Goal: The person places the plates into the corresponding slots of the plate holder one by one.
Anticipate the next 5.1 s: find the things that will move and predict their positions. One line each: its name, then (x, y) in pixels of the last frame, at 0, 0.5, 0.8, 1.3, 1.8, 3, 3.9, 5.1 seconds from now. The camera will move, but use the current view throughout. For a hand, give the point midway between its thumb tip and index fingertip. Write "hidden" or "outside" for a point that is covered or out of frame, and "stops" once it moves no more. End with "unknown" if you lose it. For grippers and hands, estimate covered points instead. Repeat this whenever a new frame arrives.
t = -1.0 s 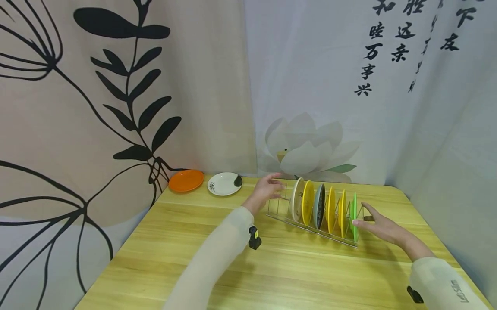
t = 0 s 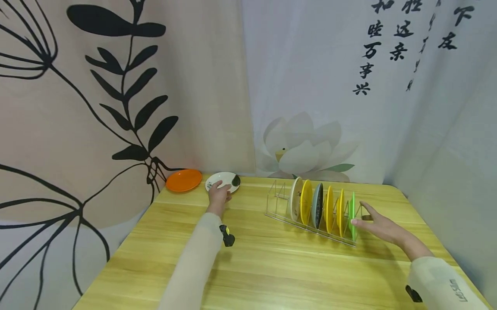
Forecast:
left hand: (222, 182) (206, 188) (206, 189) (207, 189) (208, 188) (211, 187) (208, 191) (212, 184)

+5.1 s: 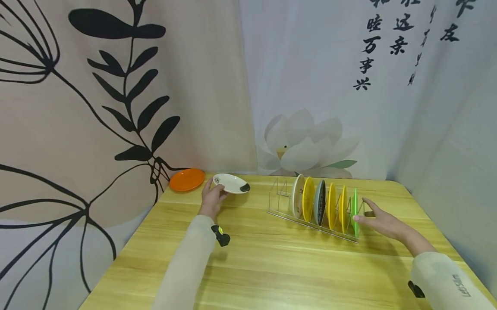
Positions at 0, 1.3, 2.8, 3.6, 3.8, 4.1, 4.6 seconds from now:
white plate with dark patch: (231, 183) (254, 167) (285, 182) (287, 193) stops
left hand: (214, 183) (236, 163) (272, 173) (249, 172) (230, 172) (202, 177) (181, 186)

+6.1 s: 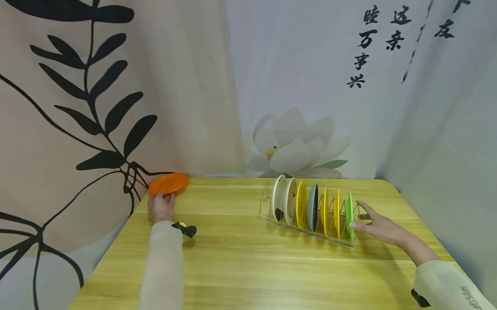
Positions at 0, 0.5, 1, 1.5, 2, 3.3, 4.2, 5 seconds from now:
orange plate: (168, 183) (167, 186) (167, 190) (170, 189) (175, 184) (220, 172) (251, 173) (267, 183)
left hand: (156, 189) (155, 190) (152, 194) (151, 192) (156, 184) (200, 168) (234, 166) (254, 175)

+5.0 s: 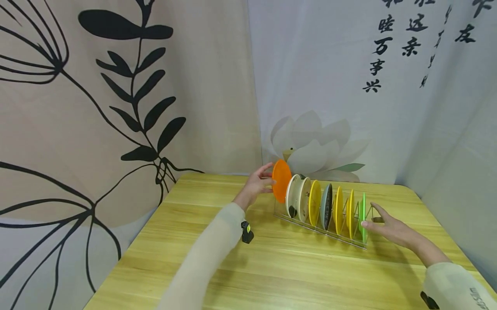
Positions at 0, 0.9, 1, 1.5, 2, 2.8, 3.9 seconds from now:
white plate with dark patch: (293, 196) (293, 196) (289, 195) (286, 191) (280, 185) (287, 169) (290, 166)
orange plate: (282, 180) (282, 188) (281, 188) (277, 185) (274, 179) (284, 163) (289, 161)
wire rack with colorful plates: (324, 213) (324, 213) (320, 212) (316, 212) (311, 213) (296, 209) (292, 208)
left hand: (270, 173) (268, 189) (269, 191) (271, 192) (269, 190) (268, 193) (266, 199)
right hand: (363, 212) (360, 213) (359, 213) (355, 219) (346, 230) (317, 245) (314, 221)

